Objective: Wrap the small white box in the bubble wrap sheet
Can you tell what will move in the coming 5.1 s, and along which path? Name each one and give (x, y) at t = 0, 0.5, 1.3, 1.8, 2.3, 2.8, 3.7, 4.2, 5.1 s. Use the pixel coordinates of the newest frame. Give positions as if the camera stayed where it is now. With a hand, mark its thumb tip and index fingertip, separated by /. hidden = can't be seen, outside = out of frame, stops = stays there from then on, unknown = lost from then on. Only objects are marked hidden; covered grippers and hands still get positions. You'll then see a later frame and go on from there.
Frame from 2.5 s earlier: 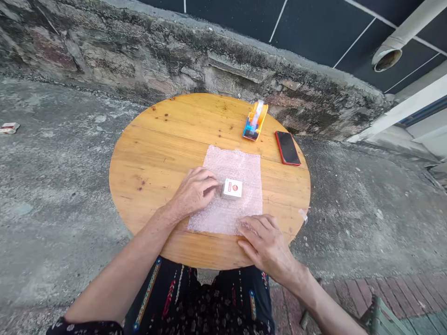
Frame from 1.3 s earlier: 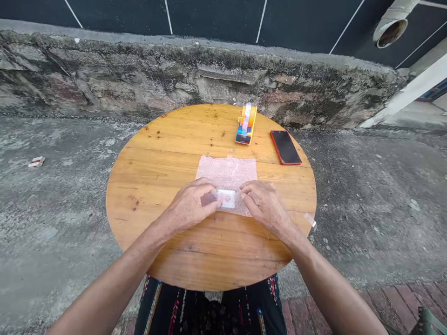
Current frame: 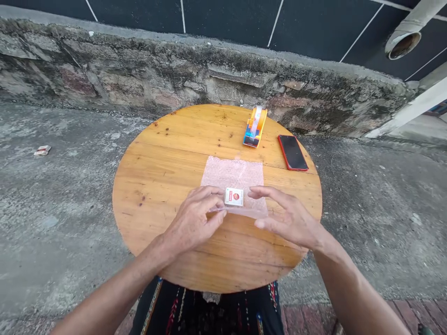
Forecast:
small white box: (234, 196) (234, 197) (234, 211) (233, 209) (231, 211) (231, 210) (230, 214) stops
pink bubble wrap sheet: (233, 187) (234, 186) (233, 196) (233, 194) (232, 194) (234, 193) (230, 195) (234, 195) (234, 194)
left hand: (221, 209)/(222, 213) (225, 192)/(224, 192) (230, 205)/(226, 207) (228, 205)/(230, 200) (223, 204)/(228, 197) (223, 207)/(232, 197) (204, 217)/(206, 217) (220, 207)/(212, 211) (218, 211)/(209, 217)
right hand: (252, 218)/(249, 190) (255, 193)/(250, 185) (253, 206)/(246, 198) (241, 233)/(231, 223) (237, 224)/(230, 213) (236, 223)/(231, 213) (235, 226)/(229, 213) (235, 225)/(230, 214) (235, 225)/(231, 216)

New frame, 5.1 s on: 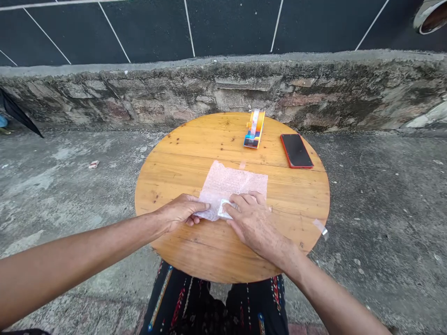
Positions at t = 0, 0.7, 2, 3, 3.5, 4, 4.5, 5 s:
pink bubble wrap sheet: (233, 192) (234, 193) (240, 191) (237, 192) (237, 191) (242, 198) stops
left hand: (215, 206)/(208, 212) (216, 205)/(213, 207) (225, 203)/(222, 205) (216, 208)/(227, 211) (222, 220)/(231, 216) (224, 221)/(233, 217) (224, 220)/(232, 222) (225, 218)/(232, 221)
right hand: (230, 219)/(226, 211) (230, 218)/(226, 212) (229, 219)/(226, 211) (233, 219)/(229, 208) (234, 218)/(228, 208) (281, 219)/(277, 211) (249, 211)/(245, 207) (271, 218)/(271, 217)

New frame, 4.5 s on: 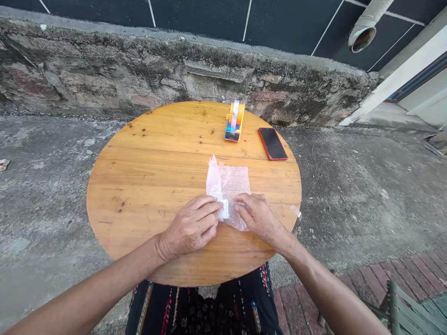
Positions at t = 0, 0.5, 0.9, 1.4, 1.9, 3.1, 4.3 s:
pink bubble wrap sheet: (229, 193) (230, 195) (228, 195) (228, 194) (226, 192) (219, 190) (219, 187)
left hand: (213, 221)/(222, 221) (214, 219)/(222, 220) (215, 219)/(222, 220) (216, 219)/(220, 221) (215, 220)/(226, 214) (212, 220)/(219, 222) (216, 210)/(219, 213)
right hand: (237, 207)/(232, 204) (258, 211)/(257, 209) (245, 219)/(253, 227) (237, 216)/(241, 218) (234, 206)/(240, 212) (220, 208)/(218, 210) (222, 215)/(217, 212)

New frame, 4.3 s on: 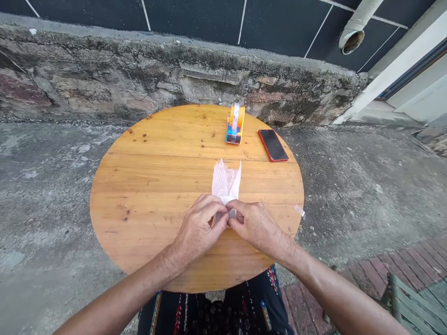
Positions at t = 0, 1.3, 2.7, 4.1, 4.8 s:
right hand: (231, 218)/(225, 214) (241, 190)/(230, 188) (241, 185)/(235, 190) (227, 190)/(219, 192) (233, 192)/(219, 186)

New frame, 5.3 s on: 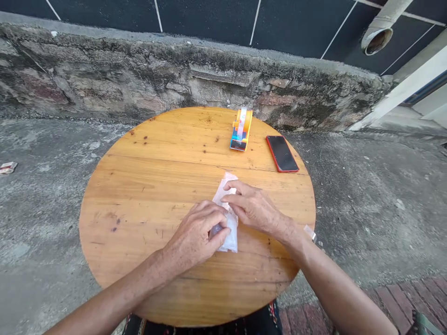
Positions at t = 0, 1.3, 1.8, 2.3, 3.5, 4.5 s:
right hand: (233, 202)/(223, 205) (240, 199)/(235, 206) (236, 201)/(232, 207) (230, 190)/(230, 189) (240, 204)/(234, 209) (230, 206)/(216, 198)

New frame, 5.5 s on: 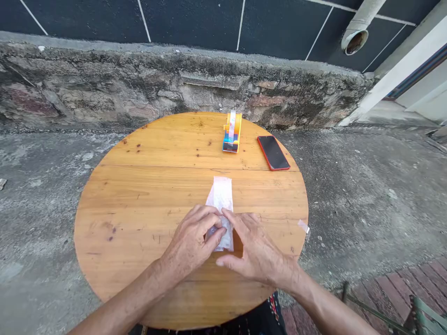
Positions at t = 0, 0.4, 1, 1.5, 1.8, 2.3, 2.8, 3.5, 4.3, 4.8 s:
small white box: (223, 238) (220, 235) (219, 237) (219, 238) (219, 239) (218, 236) (217, 231) (216, 223) (218, 213) (216, 213)
left hand: (221, 226)/(221, 231) (219, 226)/(222, 225) (210, 250)/(223, 224) (213, 247)/(225, 226) (209, 251)/(222, 224) (211, 242)/(223, 223) (215, 242)/(223, 221) (213, 235)/(222, 216) (218, 218)/(221, 210) (214, 206)/(215, 208)
right hand: (220, 258)/(222, 209) (224, 243)/(219, 220) (218, 246)/(217, 221) (216, 249)/(215, 229) (218, 242)/(215, 229) (217, 234)/(219, 223) (213, 242)/(216, 216) (222, 238)/(217, 214) (219, 223)/(219, 210) (218, 213)/(218, 204)

